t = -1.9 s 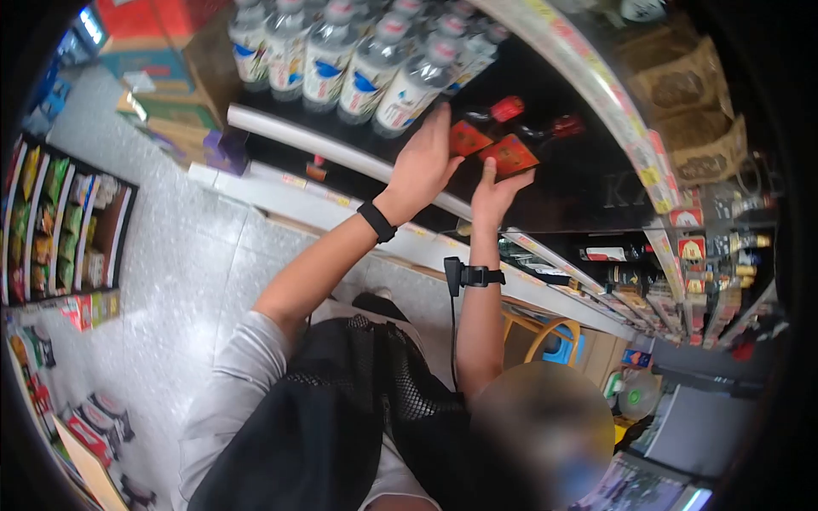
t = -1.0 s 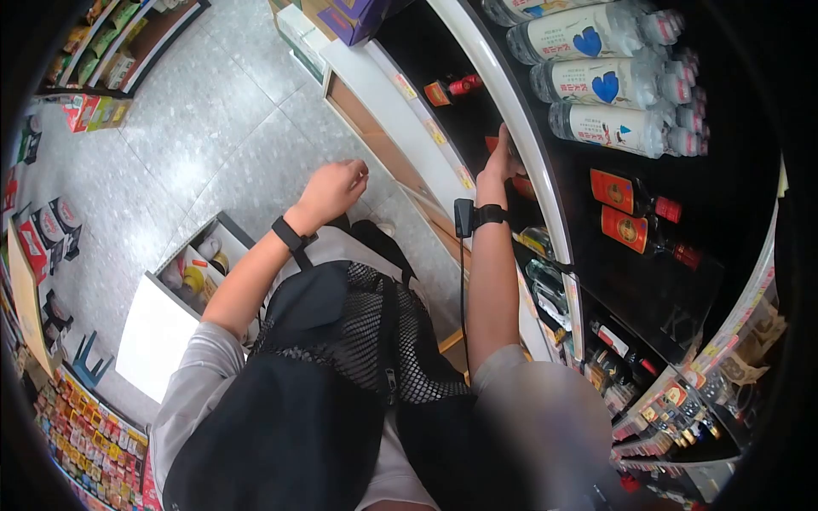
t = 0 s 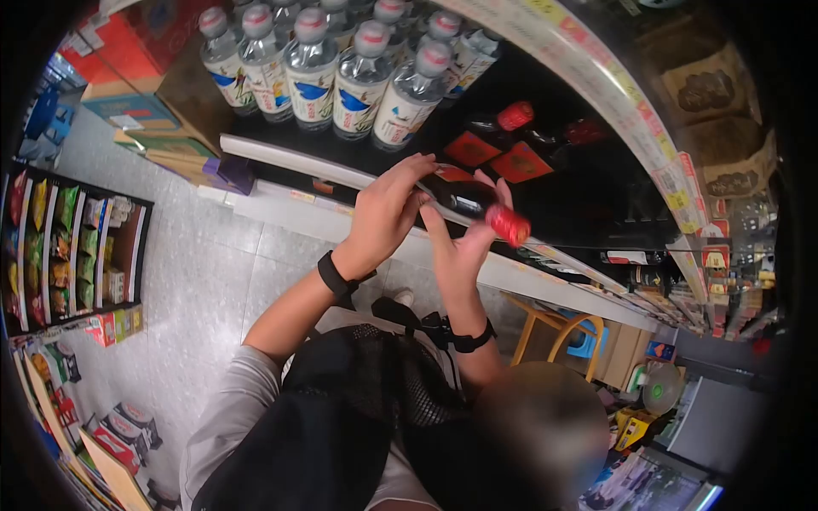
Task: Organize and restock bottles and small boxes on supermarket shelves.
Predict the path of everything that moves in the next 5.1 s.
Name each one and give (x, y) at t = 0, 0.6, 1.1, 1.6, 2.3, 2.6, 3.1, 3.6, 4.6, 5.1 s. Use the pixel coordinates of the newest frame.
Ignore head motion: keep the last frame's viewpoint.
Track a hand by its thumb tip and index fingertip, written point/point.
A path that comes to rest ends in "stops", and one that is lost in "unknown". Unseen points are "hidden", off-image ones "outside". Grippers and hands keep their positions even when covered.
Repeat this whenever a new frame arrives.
small dark liquor bottle with red cap and label: (470, 201) (482, 162) (480, 146) (469, 144) (467, 134) (466, 130) (465, 124) stops
left hand: (423, 198)/(434, 169) (445, 181)/(439, 143) (447, 174)/(437, 125) (446, 164)/(437, 119) (458, 166)/(461, 158) (447, 163)/(446, 135) (464, 188)/(443, 131) (464, 188)/(449, 128) (426, 228)/(426, 214) (447, 215)/(447, 206)
right hand: (421, 211)/(495, 178) (454, 182)/(507, 164) (452, 178)/(505, 153) (445, 170)/(486, 137) (445, 168)/(446, 153) (452, 173)/(469, 140) (470, 190)/(486, 155) (486, 195)/(522, 162) (446, 210)/(452, 204) (484, 213)/(490, 203)

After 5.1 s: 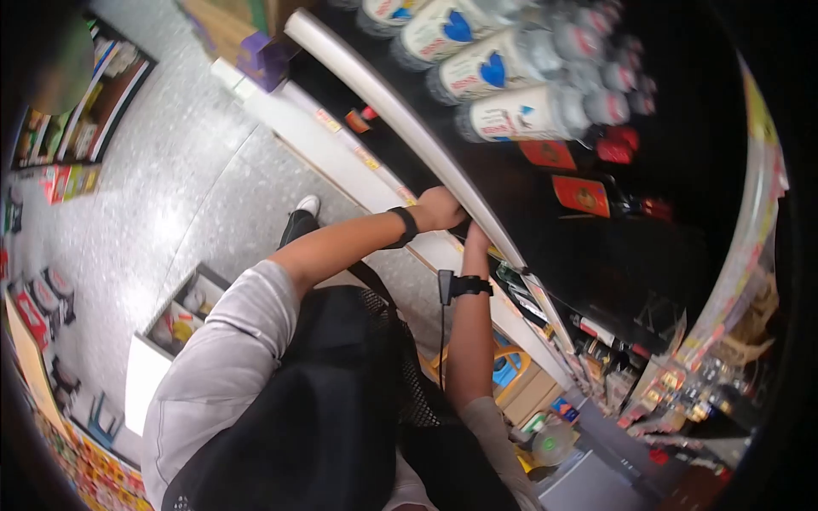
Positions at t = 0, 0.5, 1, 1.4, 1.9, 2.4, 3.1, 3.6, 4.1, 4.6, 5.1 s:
small dark liquor bottle with red cap and label: hidden (473, 273) (621, 306) (622, 257) (597, 252) (592, 235) (593, 221) (592, 203) (590, 197) (589, 194) (586, 185)
left hand: (465, 212)/(468, 203) (428, 275)/(445, 254) (549, 272)/(571, 234) (559, 224)/(568, 185) (536, 238)/(550, 196) (527, 219)/(558, 178) (533, 218)/(561, 165) (547, 197)/(561, 145) (561, 189)/(573, 159) (566, 180)/(569, 156) (574, 166)/(566, 147)
right hand: (492, 224)/(500, 217) (447, 284)/(471, 277) (582, 272)/(604, 271) (596, 228)/(617, 228) (542, 235)/(577, 236) (545, 220)/(575, 220) (550, 206)/(577, 208) (553, 189)/(583, 193) (560, 184)/(586, 184) (569, 183)/(582, 175) (575, 169)/(584, 161)

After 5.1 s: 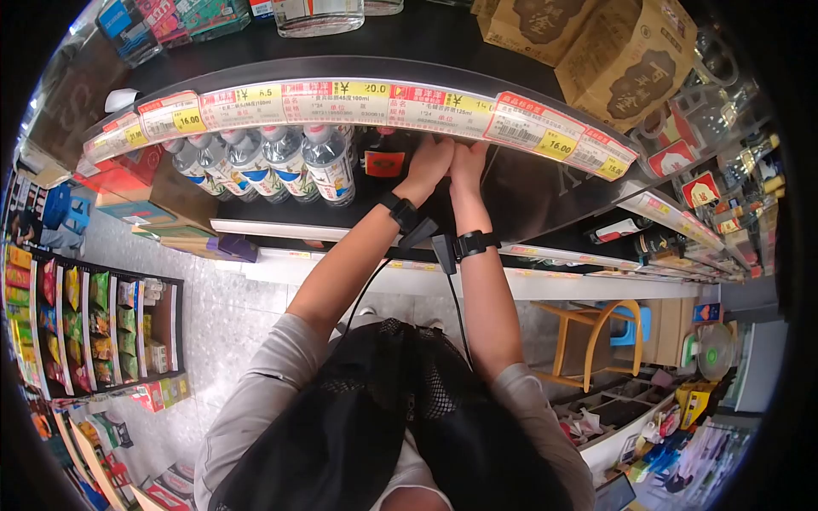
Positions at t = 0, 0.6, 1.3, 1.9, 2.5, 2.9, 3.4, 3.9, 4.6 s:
small dark liquor bottle with red cap and label: (458, 142) (454, 131) (450, 116) (450, 116) (450, 116) (450, 116) (450, 116) hidden hidden
small dark liquor bottle with red cap and label: hidden hidden hidden hidden hidden (429, 268) (440, 280) (461, 161) (455, 159)
left hand: (449, 137)/(441, 129) (457, 114)/(457, 116) (437, 260)/(437, 232) (404, 269)/(405, 268) (371, 275)/(372, 275) (398, 289)/(395, 262) (427, 301)/(424, 260) (445, 177)/(439, 142) (449, 179)/(435, 144)
right hand: (454, 137)/(460, 122) (462, 111)/(466, 110) (433, 269)/(435, 241) (446, 205)/(455, 202) (434, 223)/(448, 213) (414, 280)/(448, 252) (405, 312)/(475, 245) (434, 163)/(494, 142) (449, 175)/(481, 146)

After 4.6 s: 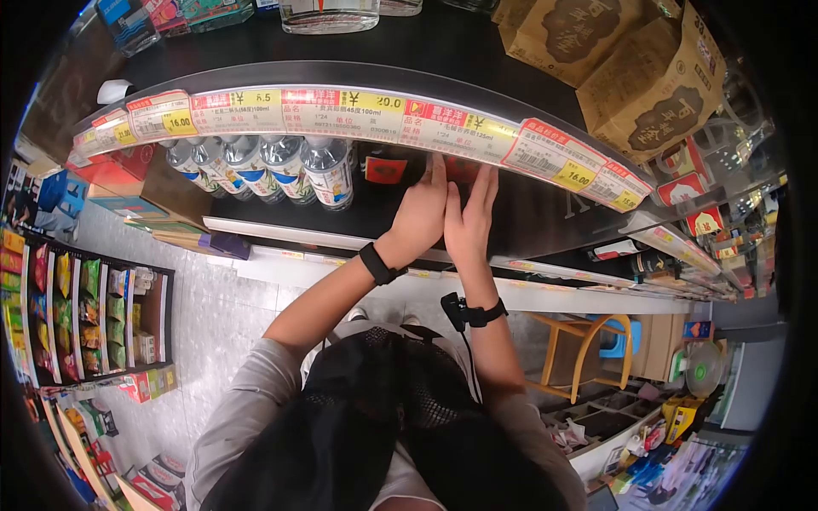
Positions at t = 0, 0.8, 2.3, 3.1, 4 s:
small dark liquor bottle with red cap and label: hidden (378, 219) (396, 193) (383, 191) (383, 191)
left hand: (451, 189)/(439, 153) (383, 237)/(386, 232) (388, 226)/(356, 184) (389, 282)/(390, 270) (393, 238)/(394, 225)
right hand: (451, 186)/(487, 158) (415, 226)/(421, 221) (399, 206)/(424, 181) (401, 272)/(402, 262) (409, 206)/(412, 195)

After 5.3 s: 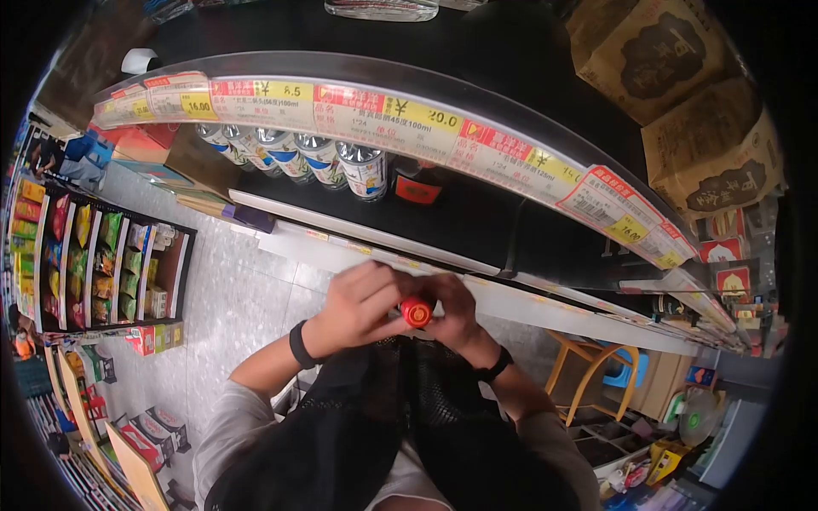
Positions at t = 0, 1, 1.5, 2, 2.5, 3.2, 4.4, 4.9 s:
small dark liquor bottle with red cap and label: (414, 304) (414, 215) (405, 207) (410, 202) stops
left hand: (414, 318)/(416, 285) (354, 379)/(359, 376) (345, 288)/(359, 279) (383, 276)/(388, 266) (453, 244)/(457, 231) (438, 263)/(444, 246) (487, 257)/(490, 205) (463, 284)/(474, 259)
right hand: (405, 312)/(414, 280) (405, 221)/(437, 194) (416, 213)/(449, 195) (417, 268)/(430, 259) (455, 227)/(464, 213) (451, 261)/(460, 249) (520, 183)/(535, 174) (511, 203)/(530, 194)

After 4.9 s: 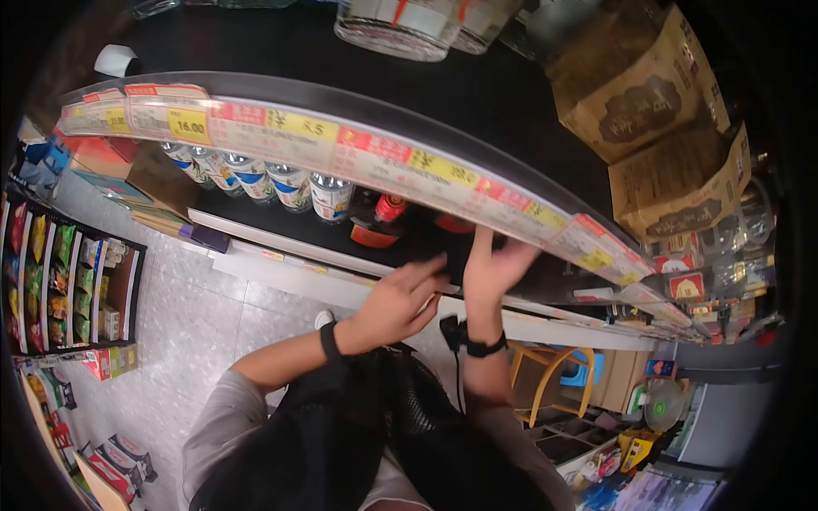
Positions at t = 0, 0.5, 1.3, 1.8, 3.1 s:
left hand: (428, 303)/(438, 279) (382, 272)/(387, 260) (393, 241)/(399, 224) (396, 275)/(402, 259) (455, 246)/(443, 202)
right hand: (476, 226)/(494, 218) (399, 256)/(402, 243) (403, 277)/(405, 266) (400, 273)/(405, 267) (476, 234)/(524, 204)

